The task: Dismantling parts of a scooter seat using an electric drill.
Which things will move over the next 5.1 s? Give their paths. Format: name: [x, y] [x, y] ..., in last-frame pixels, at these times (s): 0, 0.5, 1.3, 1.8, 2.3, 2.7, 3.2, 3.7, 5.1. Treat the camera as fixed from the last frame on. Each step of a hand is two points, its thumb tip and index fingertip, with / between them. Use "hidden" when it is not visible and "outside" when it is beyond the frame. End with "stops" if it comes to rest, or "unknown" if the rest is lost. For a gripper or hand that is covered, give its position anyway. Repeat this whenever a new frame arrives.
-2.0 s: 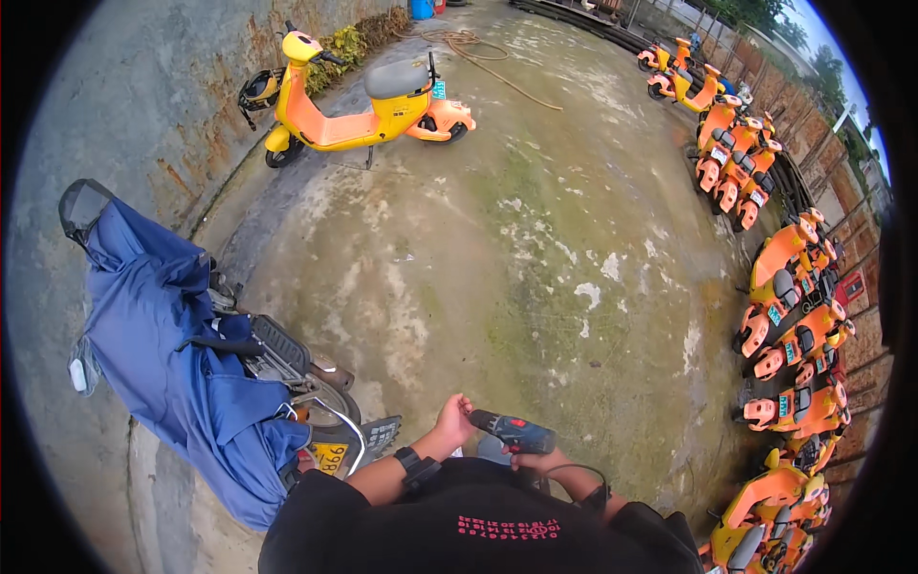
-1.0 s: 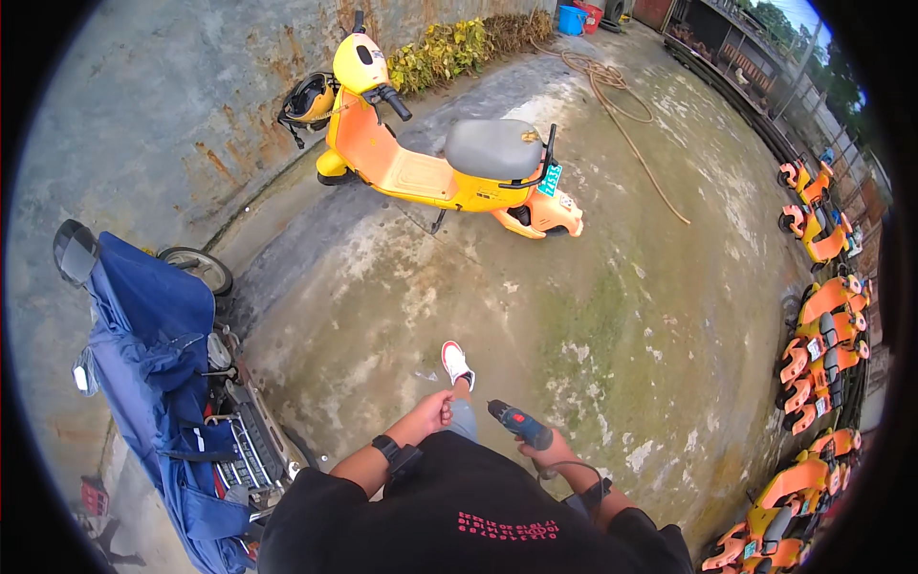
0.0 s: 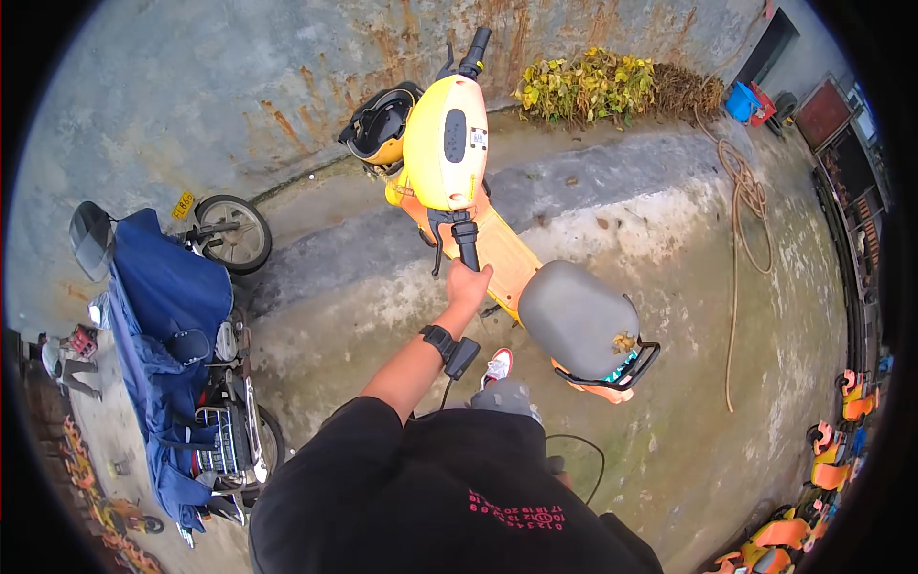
blue and black cordless drill: [556, 466] [569, 399] [567, 411] [565, 292] [493, 284] [383, 324] [485, 282] [494, 272] [476, 237]
gray scooter seat with white underside: [578, 319] [578, 319] [578, 319] [578, 319] [578, 319] [573, 327] [570, 330] [568, 316] [535, 281]
left hand: [490, 267]/[467, 265] [375, 281]/[367, 269] [342, 205]/[333, 188] [515, 329]/[520, 315] [480, 322]/[483, 315] [392, 337]/[388, 340] [490, 296]/[487, 298] [499, 285]/[498, 287] [487, 259]/[497, 270]
right hand: [544, 475]/[547, 477] [564, 411]/[566, 415] [558, 424]/[561, 424] [551, 305]/[550, 301] [501, 306]/[504, 301] [600, 351]/[622, 361] [609, 358]/[619, 373] [612, 353]/[596, 359] [560, 326]/[557, 310]

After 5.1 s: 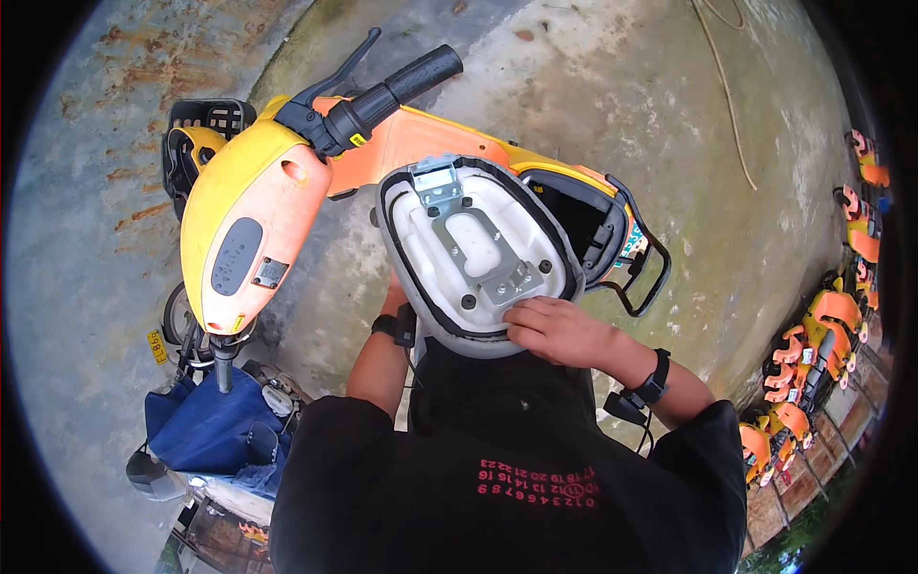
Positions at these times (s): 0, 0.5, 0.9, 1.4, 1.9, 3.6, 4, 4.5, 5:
blue and black cordless drill: [377, 218] [407, 217] [427, 235] [430, 239] [428, 219] [684, 336] [650, 331] [574, 347] [562, 371]
gray scooter seat with white underside: [476, 254] [512, 234] [531, 234] [540, 233] [544, 223] stops
small metal driver bit: hidden hidden hidden hidden hidden hidden [451, 339] [432, 375] hidden
left hand: [407, 239]/[428, 233] [428, 228]/[448, 224] [437, 240]/[453, 237] [439, 247]/[447, 247] [441, 232]/[449, 231] [606, 385]/[622, 323] [450, 357]/[462, 325] [428, 386]/[424, 350] [378, 353]/[377, 342]
right hand: [530, 344]/[518, 333] [578, 316]/[571, 309] [597, 296]/[593, 291] [611, 267]/[604, 257] [608, 274]/[603, 262] [621, 435]/[647, 303] [630, 366]/[625, 337] [578, 376]/[566, 358] [563, 396]/[556, 368]

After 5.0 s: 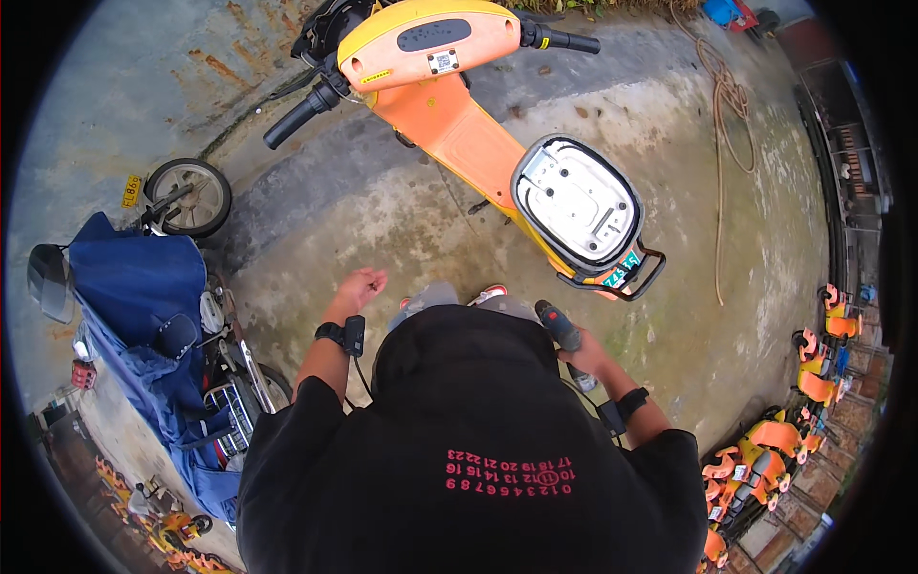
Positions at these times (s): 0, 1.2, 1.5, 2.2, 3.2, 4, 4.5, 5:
blue and black cordless drill: [562, 331] [454, 297] [473, 292] [451, 299] [503, 314] [599, 271] [640, 225] [650, 214]
left hand: [374, 276]/[374, 269] [393, 274]/[390, 274] [392, 261]/[386, 262] [412, 265]/[413, 273] [396, 243]/[406, 255] [550, 220]/[554, 220] [584, 146]/[593, 151] [602, 82]/[601, 109]
right hand: [558, 357]/[555, 330] [467, 310]/[472, 287] [482, 303]/[487, 282] [458, 311]/[462, 289] [496, 343]/[482, 307] [616, 285]/[605, 273] [649, 254]/[640, 233] [631, 258]/[631, 220]

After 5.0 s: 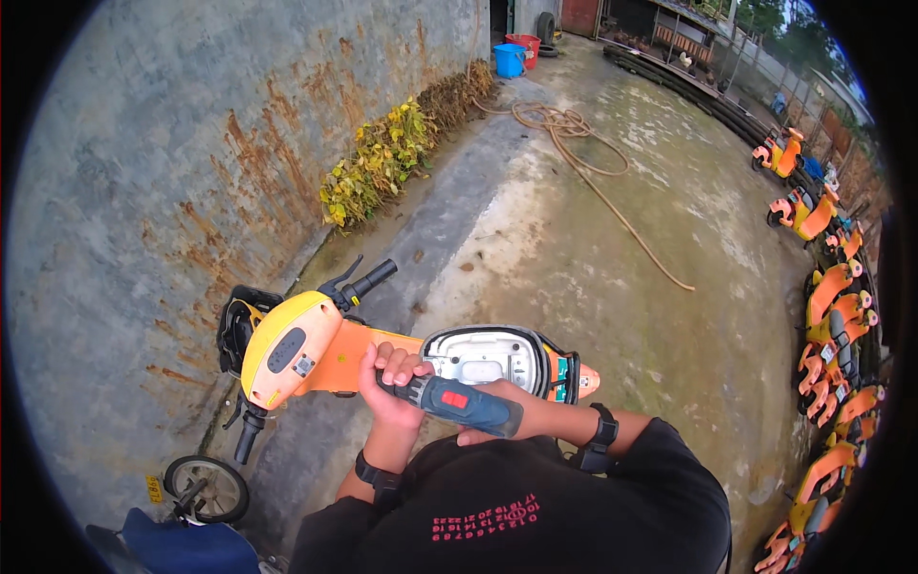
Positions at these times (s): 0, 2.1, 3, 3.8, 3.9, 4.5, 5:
blue and black cordless drill: [462, 403] [449, 448] [454, 487] [442, 567] outside outside [422, 571]
left hand: [369, 346]/[377, 368] [403, 402]/[409, 411] [395, 484]/[405, 485] [395, 573]/[403, 572] outside outside outside
right hand: [465, 443]/[456, 413] [470, 458]/[437, 416] [473, 485]/[426, 479] [463, 568]/[418, 573] outside outside [439, 565]/outside

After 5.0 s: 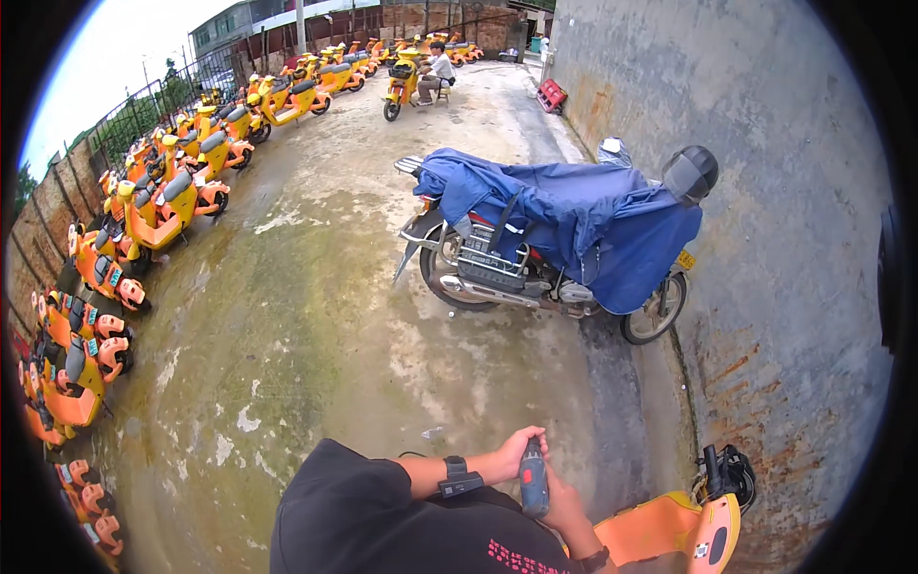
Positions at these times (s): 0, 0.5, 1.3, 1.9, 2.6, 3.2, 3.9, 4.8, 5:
blue and black cordless drill: [534, 479] [535, 503] [539, 536] [588, 547] [590, 570] [564, 573] outside [409, 555] [420, 557]
left hand: [542, 430]/[540, 439] [561, 460]/[557, 468] [571, 509]/[565, 516] [615, 525]/[609, 531] outside outside outside outside outside
right hand: [527, 500]/[545, 462] [517, 519]/[550, 491] [525, 545]/[558, 529] [577, 559]/[609, 542] [586, 572]/outside [564, 571]/outside outside [415, 547]/[407, 541] [424, 550]/[415, 544]

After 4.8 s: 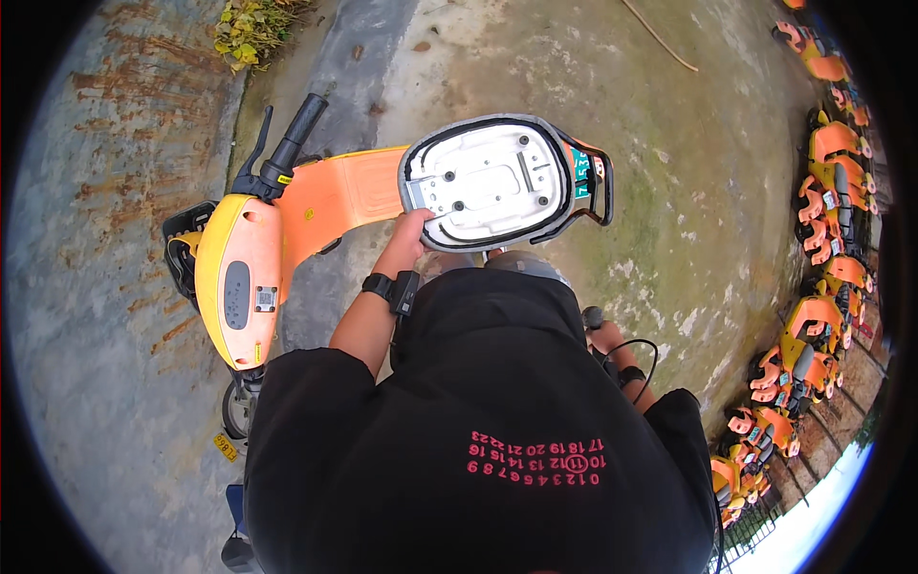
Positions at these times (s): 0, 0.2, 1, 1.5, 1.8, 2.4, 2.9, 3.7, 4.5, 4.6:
blue and black cordless drill: [594, 321] [587, 320] [584, 357] [586, 370] [588, 377] [585, 366] [620, 364] [628, 338] [618, 331] [619, 328]
gray scooter seat with white underside: [486, 182] [488, 182] [481, 186] [484, 196] [482, 199] [462, 194] [365, 181] [379, 228] stops
left hand: [431, 213]/[433, 211] [433, 212]/[435, 210] [427, 214]/[430, 203] [433, 227]/[425, 211] [434, 237]/[426, 222] [411, 240]/[418, 235] [371, 256]/[375, 245] [376, 268]/[382, 268] [368, 258]/[365, 267] [368, 259]/[362, 271]
right hand: [587, 335]/[591, 338] [581, 333]/[586, 337] [576, 367]/[581, 372] [571, 374]/[577, 375] [578, 388]/[581, 391] [579, 378]/[579, 382] [610, 368]/[611, 371] [620, 345]/[621, 349] [607, 341]/[607, 347] [608, 338]/[608, 345]

